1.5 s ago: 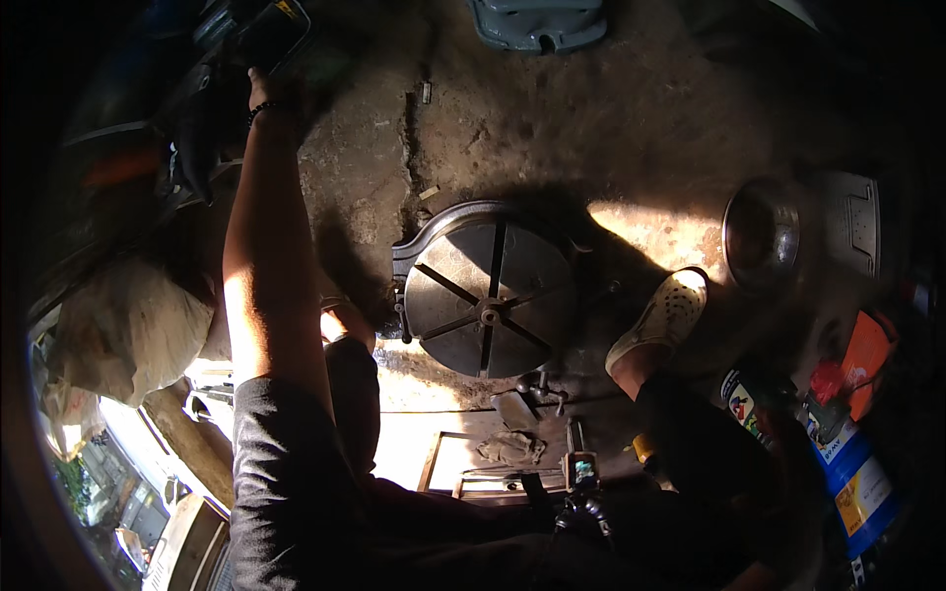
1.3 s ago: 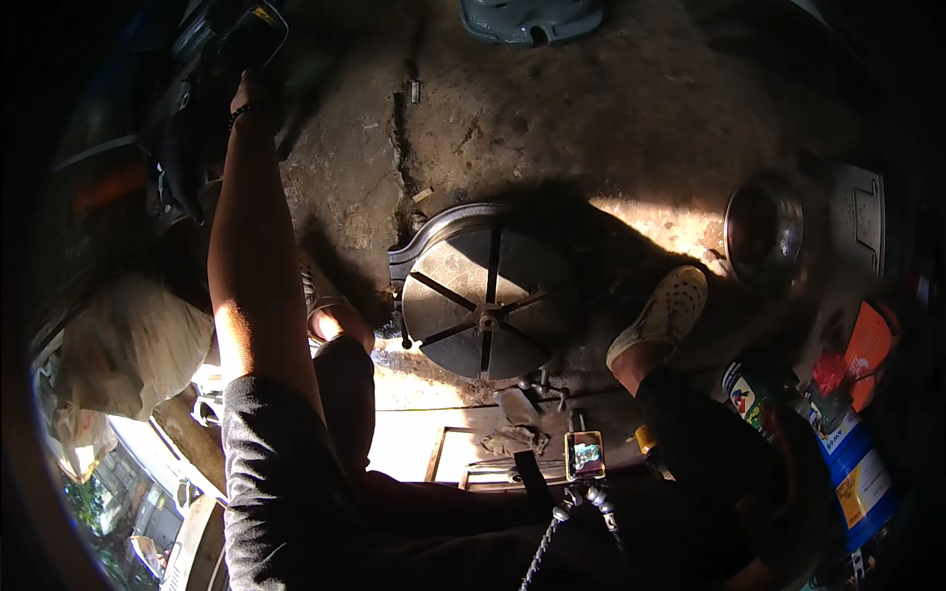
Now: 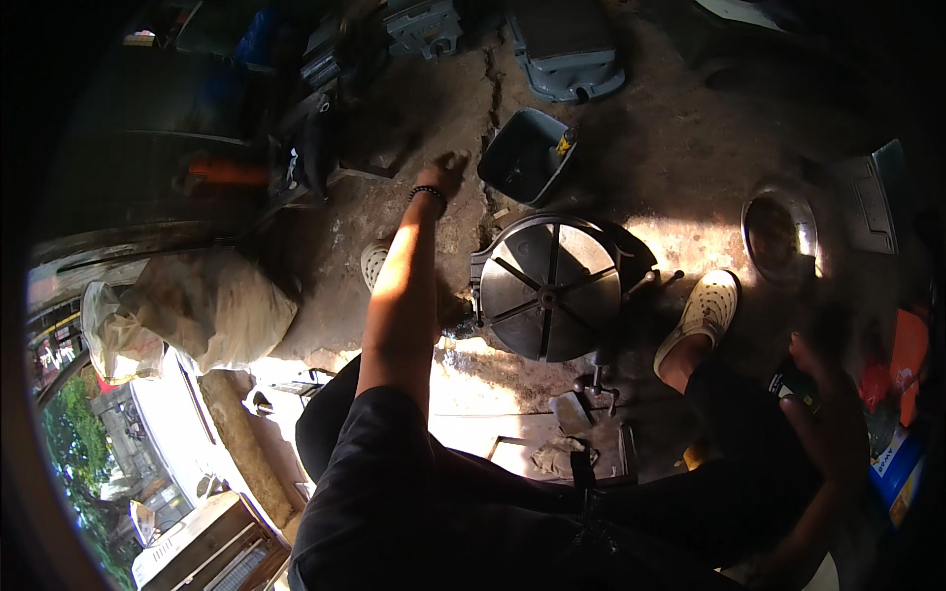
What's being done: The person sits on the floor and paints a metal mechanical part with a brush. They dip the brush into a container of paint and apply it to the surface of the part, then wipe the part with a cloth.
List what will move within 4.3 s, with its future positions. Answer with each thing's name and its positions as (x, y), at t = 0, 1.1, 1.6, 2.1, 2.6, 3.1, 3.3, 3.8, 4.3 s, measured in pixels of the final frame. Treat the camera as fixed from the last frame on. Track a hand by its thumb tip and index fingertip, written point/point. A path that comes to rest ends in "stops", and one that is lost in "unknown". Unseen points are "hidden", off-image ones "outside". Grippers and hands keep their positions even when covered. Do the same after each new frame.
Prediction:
dark cloth rag: (307, 151) (688, 199) (555, 245) (593, 250) (596, 246) (616, 224) (659, 276) (674, 149) (696, 222)
left hand: (461, 152)/(457, 160) (610, 399)/(618, 335) (564, 356)/(564, 304) (566, 360)/(567, 309) (571, 361)/(572, 313) (571, 376)/(570, 331) (577, 378)/(577, 334) (566, 300)/(526, 223) (547, 468)/(538, 392)
right hand: (788, 411)/(799, 337) (707, 232)/(710, 225) (585, 239)/(588, 230) (627, 260)/(630, 261) (620, 256)/(627, 256) (633, 239)/(633, 235) (650, 272)/(643, 260) (659, 206)/(644, 171) (721, 364)/(763, 284)

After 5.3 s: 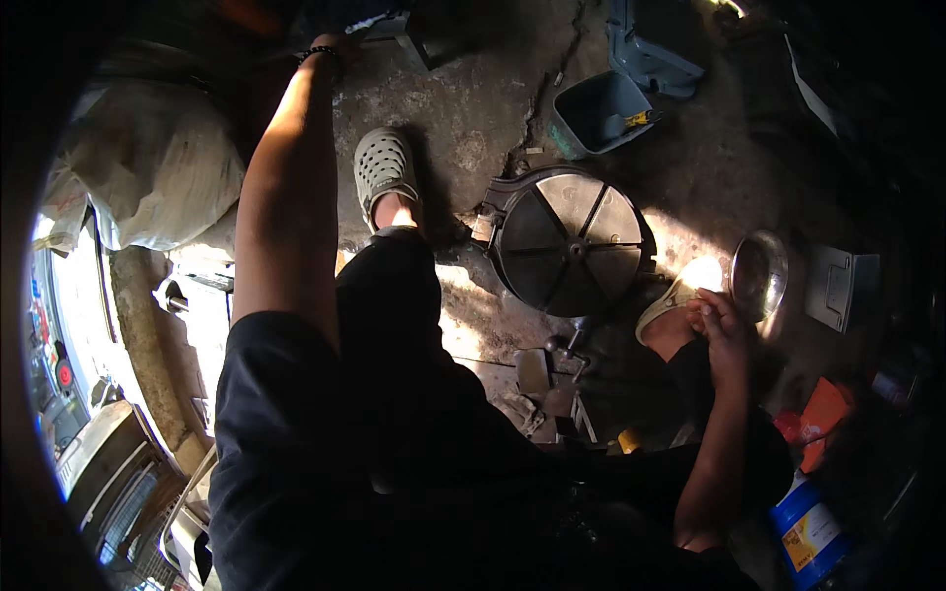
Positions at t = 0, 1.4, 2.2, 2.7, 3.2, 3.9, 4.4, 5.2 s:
grey-green plastic paint container: (600, 115) (600, 115) (604, 87) (606, 99) (595, 104) (595, 103) (588, 95) (580, 94)
yellow-handled paintbrush: (633, 120) (627, 101) (677, 94) (693, 113) (672, 104) (678, 109) (742, 124) (703, 87)
left hand: (354, 35)/(359, 28) (548, 163)/(514, 91) (586, 130)/(558, 58) (576, 132)/(570, 63) (564, 139)/(558, 63) (564, 137)/(558, 67) (562, 118)/(557, 52) (347, 290)/(348, 289)
right hand: (706, 304)/(698, 291) (631, 94)/(638, 92) (689, 99)/(681, 90) (708, 120)/(701, 109) (682, 83)/(686, 100) (690, 84)/(696, 103) (785, 133)/(767, 139) (722, 116)/(710, 121)

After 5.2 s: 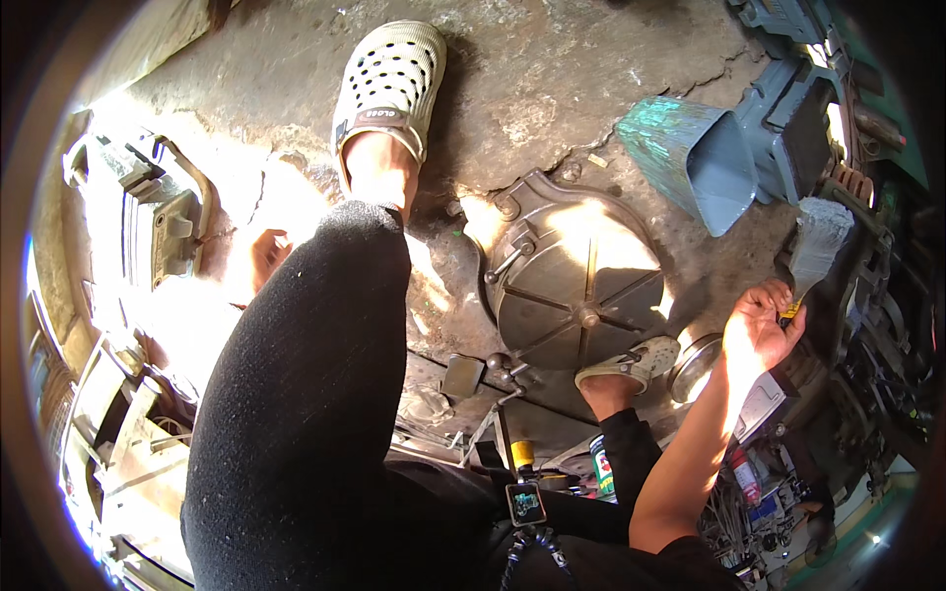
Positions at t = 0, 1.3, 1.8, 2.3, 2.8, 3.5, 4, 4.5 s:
round slotted metal rotary table: (573, 278) (564, 266) (549, 254) (529, 219) (517, 204) (578, 287) (651, 428) (665, 458)
yellow-handled paintbrush: (809, 266) (812, 524) (812, 520) (797, 538) (773, 535) hidden hidden hidden
left hand: (276, 224)/(277, 220) (495, 181)/(453, 211) (468, 179)/(433, 182) (429, 156)/(425, 147) (413, 150)/(407, 135) (467, 220)/(459, 197) (627, 354)/(592, 330) (661, 410)/(641, 382)
right hand: (804, 310)/(790, 299) (785, 550)/(776, 548) (786, 543)/(788, 537) (773, 555)/(777, 553) (767, 552)/(772, 543) (737, 569)/(746, 559) (730, 590)/(735, 587) (741, 566)/(743, 563)

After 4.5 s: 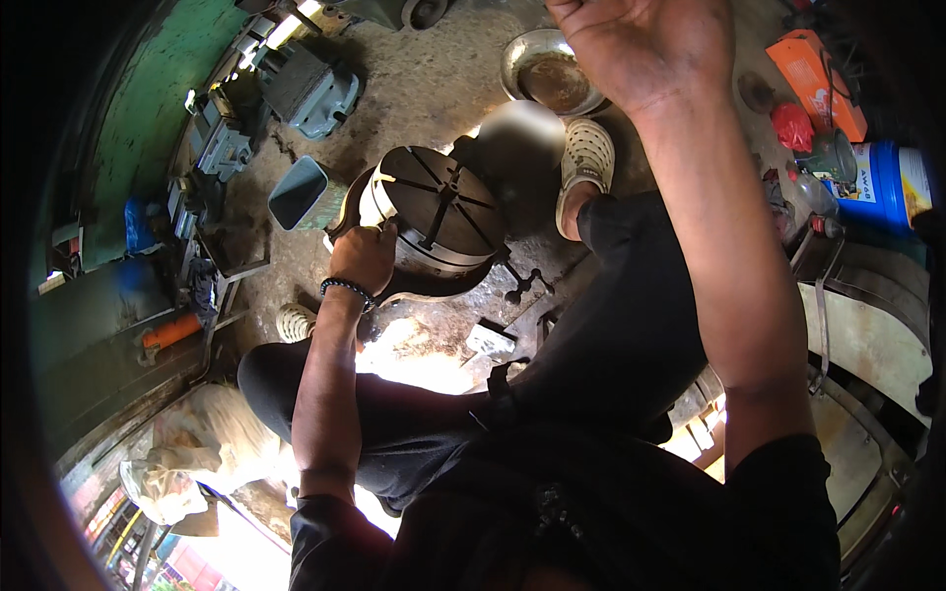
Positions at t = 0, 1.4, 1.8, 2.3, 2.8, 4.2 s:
round slotted metal rotary table: (426, 219) (420, 213) (430, 196) (506, 176) stops
left hand: (395, 227)/(380, 247) (428, 199)/(416, 221) (455, 181)/(442, 201) (550, 145)/(531, 150) (563, 164)/(542, 168) (489, 163)/(426, 140)

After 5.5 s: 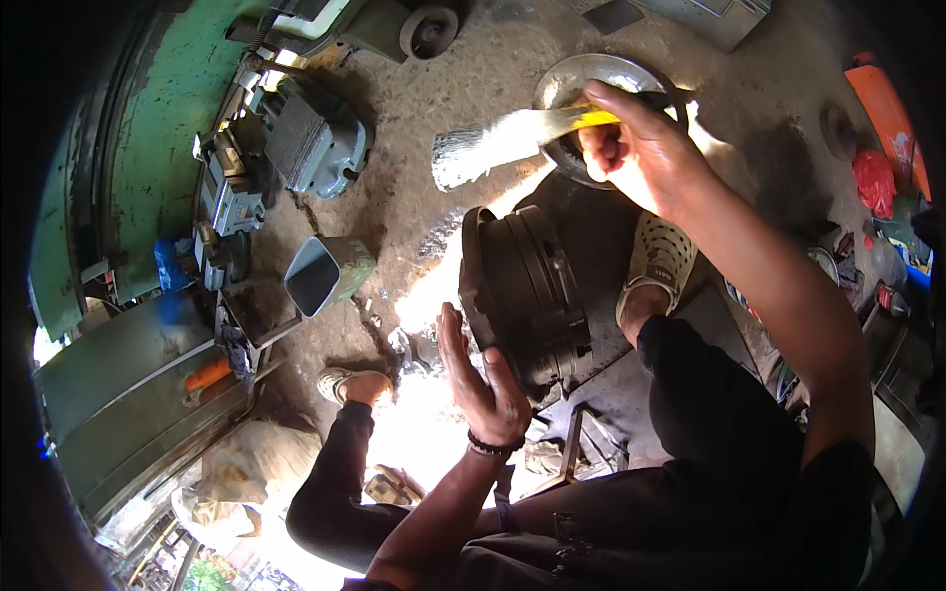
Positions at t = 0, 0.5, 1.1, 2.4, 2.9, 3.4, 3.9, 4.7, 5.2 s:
yellow-handled paintbrush: (544, 129) (599, 210) (556, 212) (524, 188) (540, 254) (494, 173) (492, 180) (492, 206) (498, 215)
left hand: (490, 350)/(446, 310) (490, 345)/(445, 306) (491, 346)/(426, 310) (483, 348)/(423, 312) (483, 346)/(423, 312) (478, 345)/(429, 311) (479, 346)/(429, 313) (480, 349)/(420, 314) (474, 351)/(421, 313)
right hand: (589, 84)/(593, 137) (664, 173)/(625, 173) (547, 215)/(552, 225) (516, 163)/(523, 180) (529, 259)/(555, 256) (491, 174)/(506, 172) (486, 184)/(501, 179) (483, 204)/(492, 203) (492, 209)/(498, 210)

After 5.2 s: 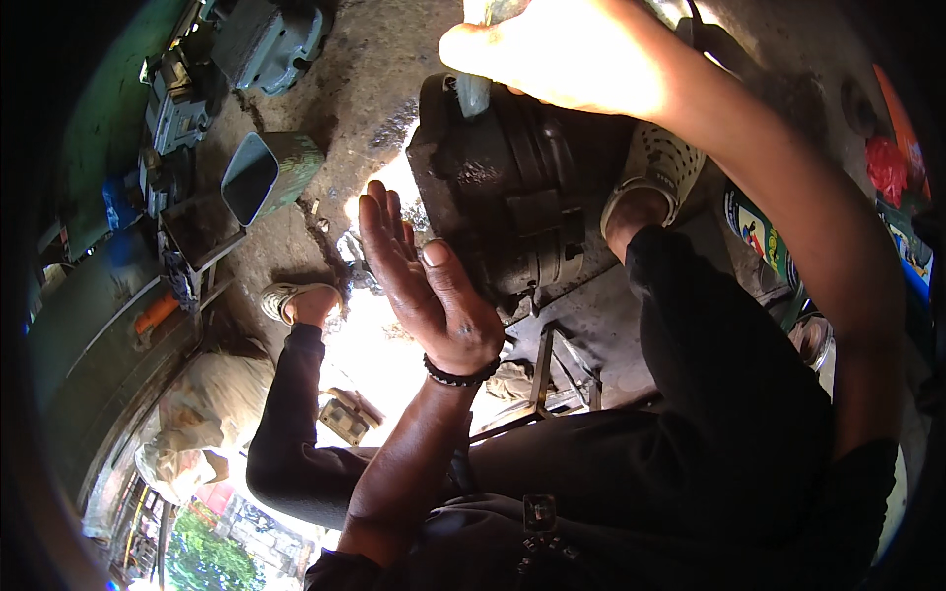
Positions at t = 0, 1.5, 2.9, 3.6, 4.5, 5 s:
yellow-handled paintbrush: (477, 62) outside (490, 26) (582, 124) (539, 66) (583, 88)
left hand: (430, 249)/(358, 198) (456, 258)/(371, 206) (442, 253)/(354, 203) (442, 250)/(358, 203) (431, 255)/(356, 202) (421, 262)/(349, 203)
right hand: (469, 53)/(477, 58) outside (453, 31)/(484, 44) (551, 105)/(571, 102) (533, 81)/(537, 64) (576, 95)/(590, 101)

